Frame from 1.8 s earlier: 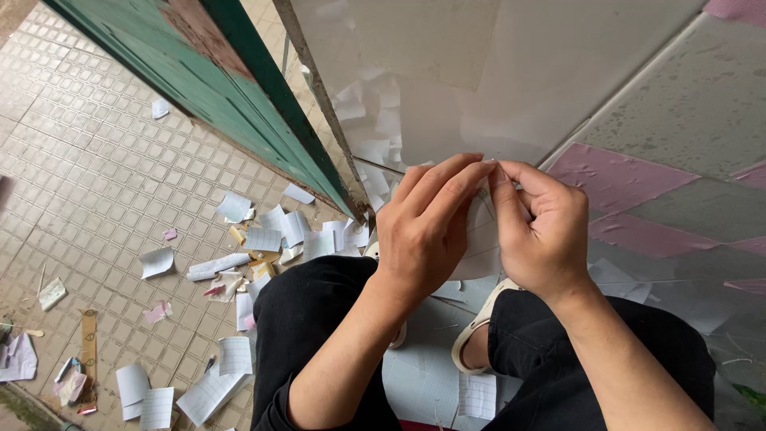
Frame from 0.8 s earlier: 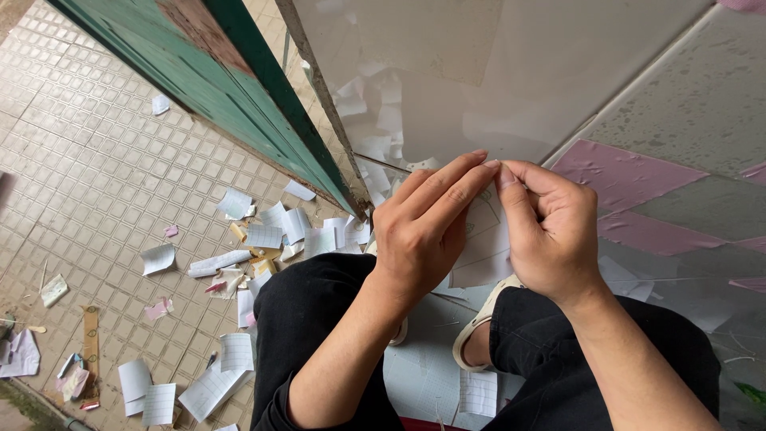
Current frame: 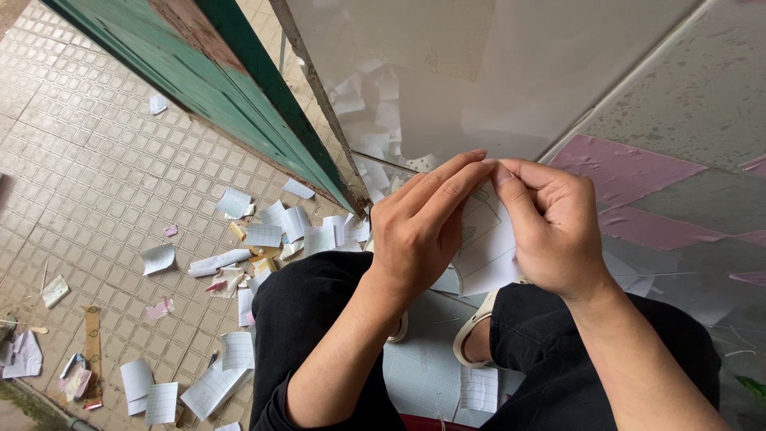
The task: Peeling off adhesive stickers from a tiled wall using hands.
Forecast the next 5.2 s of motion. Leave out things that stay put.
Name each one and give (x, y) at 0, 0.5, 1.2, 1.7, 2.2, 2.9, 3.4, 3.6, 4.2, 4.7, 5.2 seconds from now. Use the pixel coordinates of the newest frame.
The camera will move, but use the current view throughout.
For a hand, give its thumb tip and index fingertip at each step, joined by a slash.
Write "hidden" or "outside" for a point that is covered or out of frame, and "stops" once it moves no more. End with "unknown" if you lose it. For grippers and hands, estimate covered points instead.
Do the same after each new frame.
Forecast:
translucent adhesive film: (486, 237) (489, 240) (488, 243) (489, 244) (485, 248) (484, 249) (485, 252) (482, 249) (478, 231) stops
left hand: (475, 176)/(496, 167) (459, 184)/(490, 177) (463, 179)/(491, 174) (448, 190)/(489, 182) (460, 193)/(485, 186) (452, 193)/(483, 182) (454, 202)/(485, 188) (441, 193)/(470, 183) (463, 183)/(471, 177) (469, 195)/(488, 181) (464, 198)/(485, 180)
right hand: (502, 171)/(476, 187) (506, 178)/(481, 203) (501, 174)/(479, 204) (508, 181)/(489, 214) (501, 180)/(483, 211) (500, 182)/(473, 194) (500, 181)/(495, 221) (499, 185)/(472, 179) (501, 176)/(492, 185) (511, 190)/(508, 176) (508, 188)/(503, 177)

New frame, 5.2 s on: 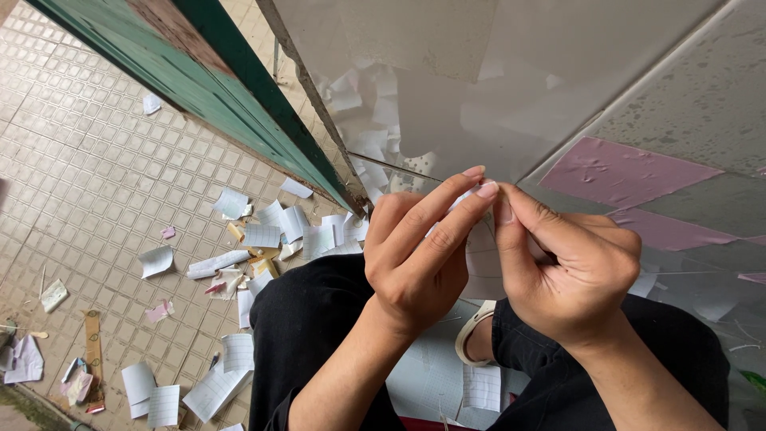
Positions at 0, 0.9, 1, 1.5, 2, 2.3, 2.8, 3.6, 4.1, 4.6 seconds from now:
left hand: (464, 211)/(487, 192) (461, 219)/(489, 196) (458, 229)/(498, 201) (460, 219)/(492, 194) (459, 224)/(496, 197) (461, 215)/(490, 195) (461, 218)/(488, 192) (456, 218)/(489, 193) (457, 218)/(489, 196) (463, 205)/(462, 199)
right hand: (511, 196)/(505, 184) (514, 195)/(503, 187) (521, 192)/(509, 189) (517, 196)/(501, 198) (521, 191)/(505, 199) (517, 194)/(502, 202) (518, 193)/(502, 201) (517, 192)/(502, 205) (516, 192)/(499, 192) (502, 200)/(492, 194)

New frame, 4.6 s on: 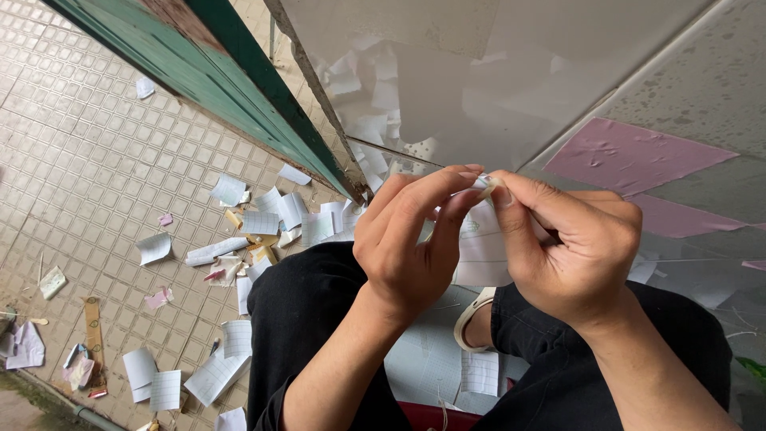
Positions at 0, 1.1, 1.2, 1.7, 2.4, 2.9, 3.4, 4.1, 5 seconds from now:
white backing paper: (480, 239) (476, 238) (476, 243) (485, 262) (484, 272) (478, 265) (475, 268) (476, 249) (472, 215)
translucent adhesive film: (480, 235) (476, 233) (476, 237) (486, 255) (483, 262) (478, 256) (475, 259) (476, 239) (472, 169)
left hand: (467, 188)/(466, 182) (458, 180)/(464, 183) (458, 179)/(468, 173) (452, 179)/(458, 185) (458, 195)/(476, 196) (474, 191)/(471, 192) (470, 190)/(471, 192) (470, 186)/(466, 191) (393, 179)/(405, 197)
right hand: (507, 184)/(496, 178) (496, 191)/(490, 184) (493, 189)/(488, 194) (497, 183)/(543, 240) (497, 182)/(498, 224) (487, 182)/(492, 220) (493, 181)/(486, 211) (494, 176)/(480, 209) (503, 157)/(500, 175)

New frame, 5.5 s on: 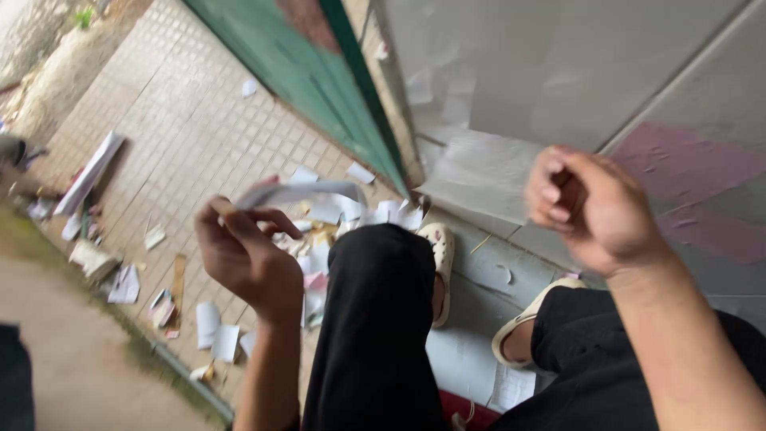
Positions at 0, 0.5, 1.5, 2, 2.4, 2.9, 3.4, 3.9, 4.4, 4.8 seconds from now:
white backing paper: (293, 192) (192, 228) (243, 232) stops
translucent adhesive film: (481, 175) (498, 200) (521, 185) (535, 151) (556, 143) (567, 137) (577, 133) (575, 136) (571, 133) (569, 132)
left hand: (228, 207)/(245, 210) (192, 239)/(177, 226) (506, 152)/(502, 150) (523, 120)/(517, 102) (527, 114)/(531, 115) (535, 100)/(538, 100) (539, 96)/(545, 96) (535, 91)/(541, 97) stops
right hand: (556, 158)/(560, 180) (535, 160)/(545, 182) (629, 137)/(581, 144) (574, 139)/(571, 158) (607, 127)/(613, 131) (631, 112)/(624, 124) (648, 111)/(632, 130) (650, 112)/(634, 133) (649, 109)/(634, 132) (643, 107)/(627, 120)

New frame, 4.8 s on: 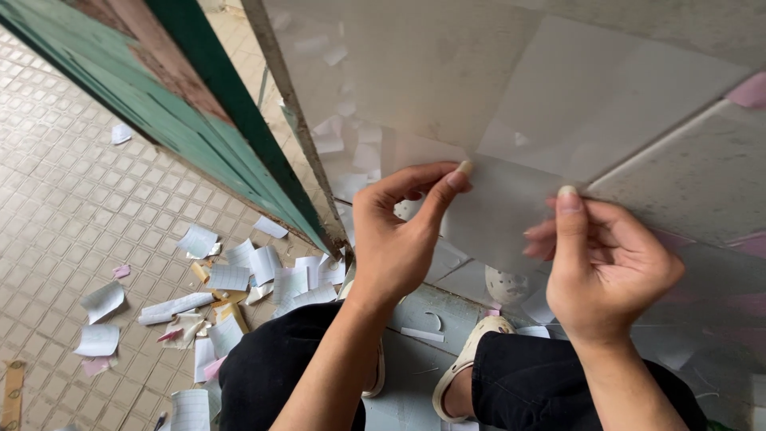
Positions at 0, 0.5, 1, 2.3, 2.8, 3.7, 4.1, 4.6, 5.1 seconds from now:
translucent adhesive film: (503, 215) (506, 216) (495, 214) (458, 226) (450, 213) (479, 230) (482, 237) (483, 266) (487, 261)
left hand: (465, 173)/(469, 176) (466, 170)/(469, 179) (464, 182)/(462, 175) (468, 272)/(451, 177) (450, 258)/(402, 148) (429, 219)/(420, 217) (433, 223)/(436, 222) (448, 249)/(450, 251) (457, 241)/(457, 239)
right hand: (569, 189)/(552, 199) (570, 188)/(552, 202) (545, 190)/(550, 209) (504, 245)/(551, 224) (490, 266)/(523, 239) (528, 240)/(532, 252) (563, 235)/(559, 228) (535, 256)/(530, 224) (529, 263)/(514, 224)

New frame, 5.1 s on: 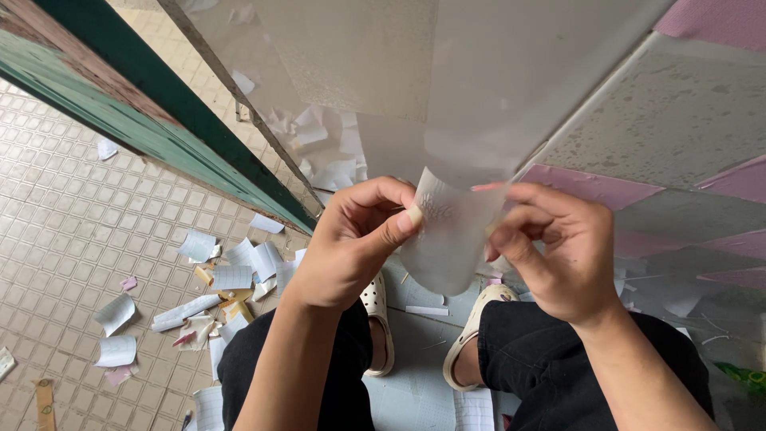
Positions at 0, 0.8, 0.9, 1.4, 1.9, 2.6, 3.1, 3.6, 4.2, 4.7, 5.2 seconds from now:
translucent adhesive film: (452, 233) (462, 184) (459, 181) (459, 180) (464, 176) (464, 176) (467, 178) (463, 181) (465, 196) (469, 187) (471, 179)
left hand: (416, 217)/(418, 215) (413, 187)/(416, 183) (412, 185)/(412, 181) (411, 174)/(410, 170) (411, 164)/(415, 160) (411, 158)/(416, 158) (413, 159)/(416, 159) (410, 168)/(413, 166) (406, 179)/(414, 182) (408, 163)/(412, 172) (417, 144)/(414, 153)
right hand: (493, 230)/(481, 192) (514, 178)/(506, 195) (512, 179)/(504, 191) (514, 176)/(506, 186) (516, 174)/(510, 188) (519, 169)/(504, 185) (521, 164)/(509, 185) (512, 166)/(517, 188) (526, 179)/(520, 201) (527, 173)/(527, 192) (516, 167)/(517, 193)

